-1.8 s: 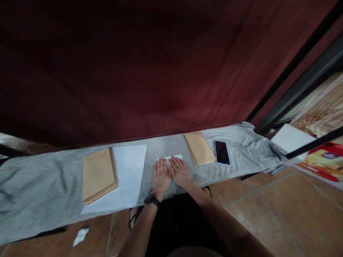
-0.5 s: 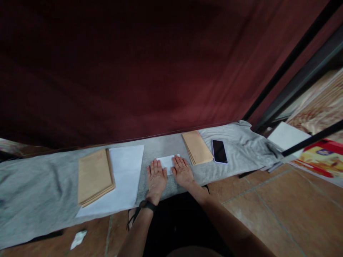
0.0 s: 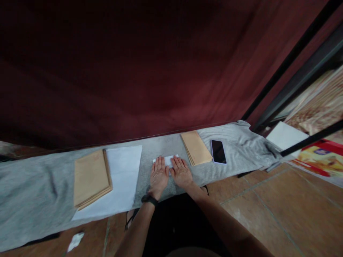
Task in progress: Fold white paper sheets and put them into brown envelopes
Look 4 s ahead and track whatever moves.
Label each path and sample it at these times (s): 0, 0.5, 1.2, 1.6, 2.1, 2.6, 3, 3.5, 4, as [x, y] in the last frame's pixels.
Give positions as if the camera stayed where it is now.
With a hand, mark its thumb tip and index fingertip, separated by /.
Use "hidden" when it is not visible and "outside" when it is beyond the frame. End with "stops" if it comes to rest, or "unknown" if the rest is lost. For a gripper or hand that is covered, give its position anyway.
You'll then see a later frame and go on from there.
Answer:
left hand: [166, 168]/[163, 159] [163, 170]/[160, 160] [162, 169]/[155, 161] [161, 170]/[155, 161] [176, 180]/[175, 169] [176, 183]/[176, 172] [177, 183]/[176, 173] [174, 184]/[172, 172] [166, 180]/[162, 169]
right hand: [171, 169]/[172, 160] [168, 167]/[168, 159] [174, 169]/[176, 158] [176, 173]/[180, 162] [178, 175]/[181, 164] [175, 171]/[174, 163] [173, 164]/[174, 156] [178, 180]/[175, 170] [179, 182]/[176, 171]

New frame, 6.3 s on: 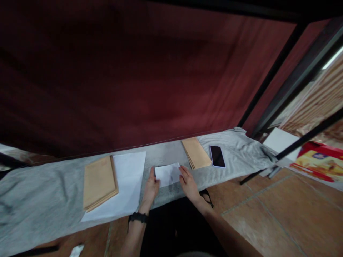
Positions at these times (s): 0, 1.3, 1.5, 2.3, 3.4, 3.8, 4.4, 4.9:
left hand: [157, 180]/[153, 167] [166, 180]/[162, 170] [165, 180]/[162, 170] [168, 180]/[164, 170] [173, 177]/[171, 167] [164, 179]/[158, 170] [162, 180]/[156, 171] [122, 183]/[108, 180]
right hand: [180, 177]/[178, 169] [171, 178]/[170, 170] [168, 177]/[167, 169] [176, 177]/[177, 166] [177, 178]/[179, 167] [177, 178]/[179, 167] [173, 181]/[171, 171] [173, 183]/[170, 174]

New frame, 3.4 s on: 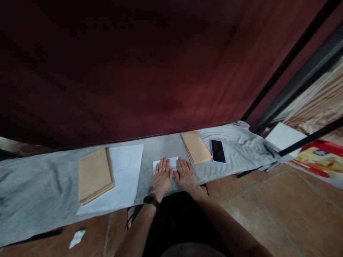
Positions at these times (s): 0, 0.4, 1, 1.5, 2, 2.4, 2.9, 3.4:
brown envelope: [94, 173] [94, 173] [94, 173] [94, 173] [111, 175] [125, 176] [146, 178] [148, 187]
left hand: [171, 171]/[169, 161] [162, 173]/[156, 164] [160, 174]/[154, 165] [118, 177]/[102, 174] unknown
right hand: [176, 172]/[178, 161] [175, 172]/[178, 161] [171, 176]/[169, 165] [171, 177]/[168, 168] [171, 178]/[168, 168] [166, 179]/[164, 171] [161, 183]/[158, 182] [170, 185]/[173, 190]

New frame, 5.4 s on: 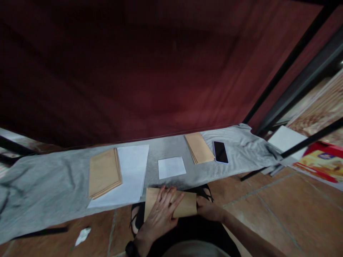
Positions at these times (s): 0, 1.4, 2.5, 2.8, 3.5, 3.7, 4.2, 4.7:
folded white paper: [171, 168] [171, 168] [172, 166] [172, 166] [176, 169] [177, 169] [178, 165] [179, 164]
brown envelope: [170, 204] [153, 180] [146, 179] [145, 179] [147, 180] [148, 179] [154, 177] [160, 174]
left hand: [171, 215]/[183, 195] [158, 185]/[162, 166] [142, 188]/[141, 168] [141, 189]/[139, 169] [142, 191]/[141, 170] [141, 191]/[141, 170] [150, 187]/[147, 167] [157, 184]/[154, 165]
right hand: [189, 211]/[182, 207] [170, 180]/[172, 183] [180, 168]/[183, 164] [181, 168]/[182, 167] [187, 169]/[186, 173] [189, 169]/[189, 173] [187, 163]/[184, 166] [180, 165]/[178, 168]

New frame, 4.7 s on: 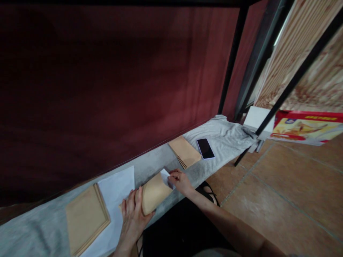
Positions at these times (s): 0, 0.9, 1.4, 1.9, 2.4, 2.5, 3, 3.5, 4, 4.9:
brown envelope: [150, 196] [154, 192] [155, 192] [155, 191] [154, 175] [153, 174] [154, 172] [158, 172] [155, 175] [156, 175]
left hand: [151, 207]/[140, 189] [154, 203]/[145, 186] [155, 204]/[146, 185] [154, 203]/[147, 184] [153, 195]/[136, 187] [159, 192]/[156, 189] [168, 190]/[164, 191] unknown
right hand: [169, 178]/[168, 182] [170, 178]/[169, 182] [171, 178]/[171, 179] [171, 178]/[172, 171] [172, 173]/[175, 175] [172, 175]/[175, 177] [170, 178]/[171, 177] [176, 178]/[174, 176] [171, 191]/[165, 186] [171, 192]/[164, 186]

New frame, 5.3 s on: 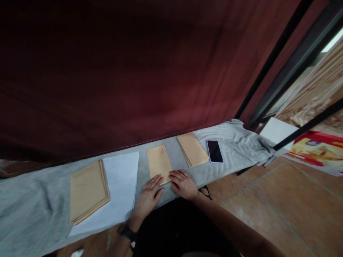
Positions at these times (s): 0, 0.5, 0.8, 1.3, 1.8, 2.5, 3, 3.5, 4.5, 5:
left hand: [163, 189]/[164, 178] [158, 184]/[162, 182] [157, 184]/[160, 182] [161, 196]/[162, 184] [165, 195]/[162, 184] [161, 196]/[160, 184] [156, 186]/[150, 178] [159, 178]/[155, 170] [159, 185]/[158, 190] [155, 182]/[154, 185]
right hand: [172, 185]/[167, 179] [172, 182]/[167, 178] [164, 195]/[160, 186] [164, 196]/[160, 185] [173, 189]/[169, 180] [168, 192]/[166, 181] [169, 188]/[168, 179] [166, 184]/[167, 177] [178, 183]/[177, 173] [169, 196]/[165, 183]

